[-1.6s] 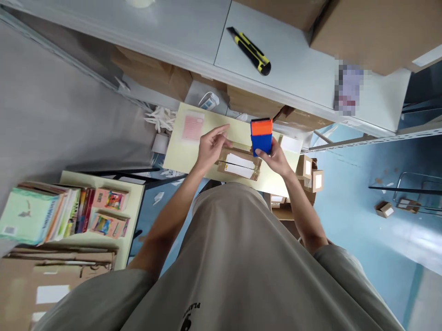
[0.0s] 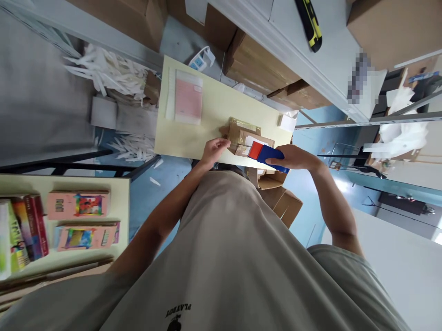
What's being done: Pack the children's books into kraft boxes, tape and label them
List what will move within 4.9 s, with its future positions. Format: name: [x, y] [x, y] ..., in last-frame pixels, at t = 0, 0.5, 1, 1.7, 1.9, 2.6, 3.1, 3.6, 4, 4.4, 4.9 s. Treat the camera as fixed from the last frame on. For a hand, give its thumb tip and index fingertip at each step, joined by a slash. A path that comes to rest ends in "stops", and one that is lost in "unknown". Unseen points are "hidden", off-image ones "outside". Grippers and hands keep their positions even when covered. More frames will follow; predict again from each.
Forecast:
orange and blue tape dispenser: [267, 155] [260, 150] [263, 150] [263, 149] [261, 147] [267, 145] [292, 152] [275, 150] [276, 152] [295, 127] [335, 41]
left hand: [233, 140]/[229, 144] [233, 141]/[231, 143] [239, 143]/[233, 141] [242, 144]/[239, 142] [240, 144]/[239, 141] [237, 136]/[237, 138] [235, 136]/[235, 138] [236, 137]/[235, 138] [237, 137]/[234, 139] [288, 121]/[286, 110] [339, 85]/[356, 61]
right hand: [262, 162]/[276, 163] [256, 155]/[268, 157] [261, 153]/[271, 155] [260, 153]/[270, 155] [260, 151]/[268, 152] [269, 151]/[263, 142] [294, 157]/[301, 157] [279, 153]/[278, 152] [279, 155]/[278, 154] [301, 134]/[301, 134] [347, 41]/[336, 42]

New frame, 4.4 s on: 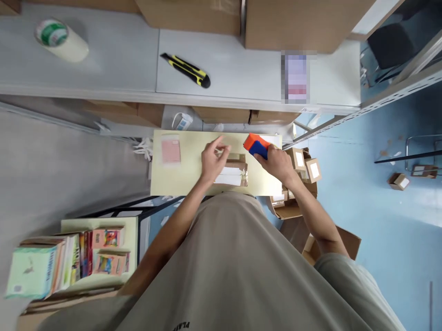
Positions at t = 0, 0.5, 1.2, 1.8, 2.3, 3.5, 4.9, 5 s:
small kraft cardboard box: [233, 172] [233, 172] [229, 171] [231, 171] [226, 155] stops
orange and blue tape dispenser: [258, 146] [243, 60] [242, 70] stops
left hand: [228, 147]/[225, 138] [235, 101]/[238, 73] [218, 174]/[214, 169] [212, 170]/[210, 169] [203, 177]/[204, 175] [208, 165]/[201, 157] [167, 163]/[163, 163] [165, 162]/[162, 163]
right hand: [256, 154]/[266, 153] [236, 59]/[243, 61] [237, 170]/[249, 165] [245, 169]/[246, 167] [241, 175]/[243, 174] [233, 163]/[249, 156] [203, 150]/[206, 143] [180, 156]/[182, 151]

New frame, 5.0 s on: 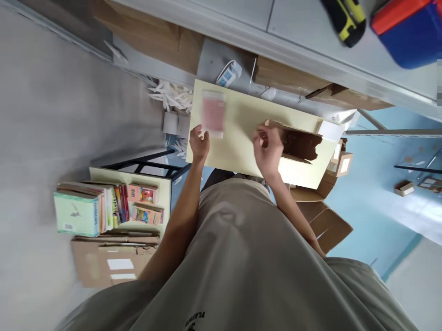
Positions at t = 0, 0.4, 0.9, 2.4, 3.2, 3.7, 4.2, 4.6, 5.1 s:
small kraft cardboard box: [294, 144] [294, 144] [294, 144] [294, 144] [294, 144] [282, 139] [281, 142] [289, 149] [287, 149]
pink book in clear sleeve: [213, 114] [215, 112] [209, 114] [302, 142] [289, 144] [289, 144] hidden hidden hidden
left hand: [208, 128]/[201, 126] [210, 123]/[208, 117] [203, 115]/[204, 118] [286, 137]/[299, 134] [255, 137]/[252, 125] [269, 146]/[262, 118] [267, 143]/[267, 133] [277, 153]/[275, 145] [274, 149]/[273, 147]
right hand: [252, 135]/[251, 127] [221, 123]/[225, 119] [213, 122]/[214, 118] [317, 139]/[307, 137] [312, 146]/[306, 138] [291, 147]/[305, 122] [301, 147]/[295, 140] [311, 153]/[306, 150] [311, 152]/[305, 150]

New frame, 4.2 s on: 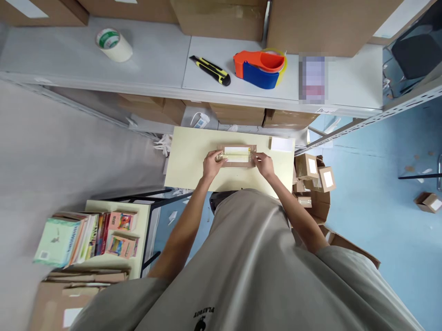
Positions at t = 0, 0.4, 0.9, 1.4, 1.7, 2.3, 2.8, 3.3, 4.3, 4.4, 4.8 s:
small kraft cardboard box: [237, 156] [248, 162] stops
orange and blue tape dispenser: [260, 69] [260, 69] [260, 69] [260, 69] [260, 69] [260, 69] [253, 92] [246, 157] [255, 166] [254, 160] [243, 158]
left hand: [225, 159]/[223, 152] [236, 167]/[233, 160] [231, 162]/[231, 162] [267, 131]/[272, 123] [300, 80]/[310, 66] [259, 116]/[263, 106] [223, 151]/[223, 144] [214, 174]/[208, 151] [220, 166]/[222, 170] [219, 164]/[220, 168] [231, 160]/[231, 165]
right hand: [254, 158]/[249, 153] [265, 162]/[261, 160] [264, 161]/[260, 160] [278, 131]/[273, 124] [316, 62]/[311, 55] [277, 60]/[277, 54] [249, 107]/[257, 93] [247, 172]/[248, 158] [242, 172]/[267, 168] [240, 165]/[268, 163] [231, 162]/[255, 162]

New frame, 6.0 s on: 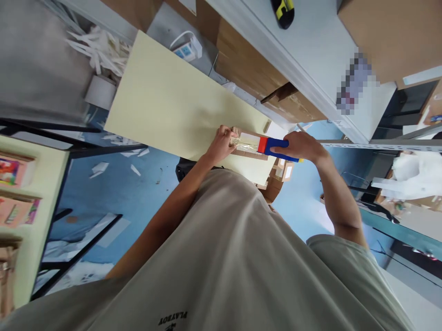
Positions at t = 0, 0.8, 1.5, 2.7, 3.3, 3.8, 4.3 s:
small kraft cardboard box: [247, 143] [239, 143] [221, 137] [233, 140] [232, 142] [232, 142] [227, 137]
orange and blue tape dispenser: [278, 148] [262, 151] [266, 158] [266, 154] [334, 41] [332, 54] [327, 65]
left hand: [233, 146]/[236, 137] [224, 134]/[222, 134] [201, 121]/[202, 121] [233, 125]/[229, 111] [334, 78]/[322, 86] [223, 101]/[225, 104] [199, 125]/[202, 127]
right hand: [267, 149]/[284, 153] [254, 152]/[262, 148] [256, 158]/[267, 164] [264, 156]/[268, 159] [323, 44]/[335, 45] [314, 74]/[328, 62] [243, 146]/[240, 148]

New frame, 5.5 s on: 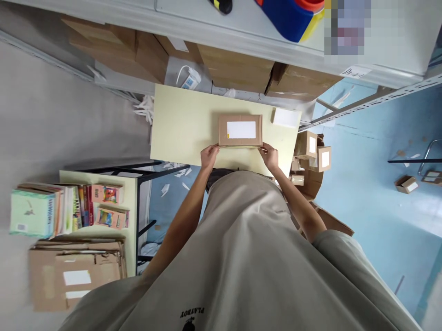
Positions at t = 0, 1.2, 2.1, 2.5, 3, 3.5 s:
white shipping label: [285, 118] [284, 117] [283, 117] [289, 115] [307, 118] [305, 122]
left hand: [220, 145]/[219, 148] [272, 117]/[272, 112] [273, 118]/[272, 112] [283, 116]/[284, 113] [296, 123]/[296, 119] [292, 132]/[296, 117]
right hand: [259, 147]/[257, 143] [292, 123]/[292, 123] [294, 121]/[291, 123] [293, 113]/[291, 115] [320, 114]/[314, 119] [320, 122]/[312, 127]

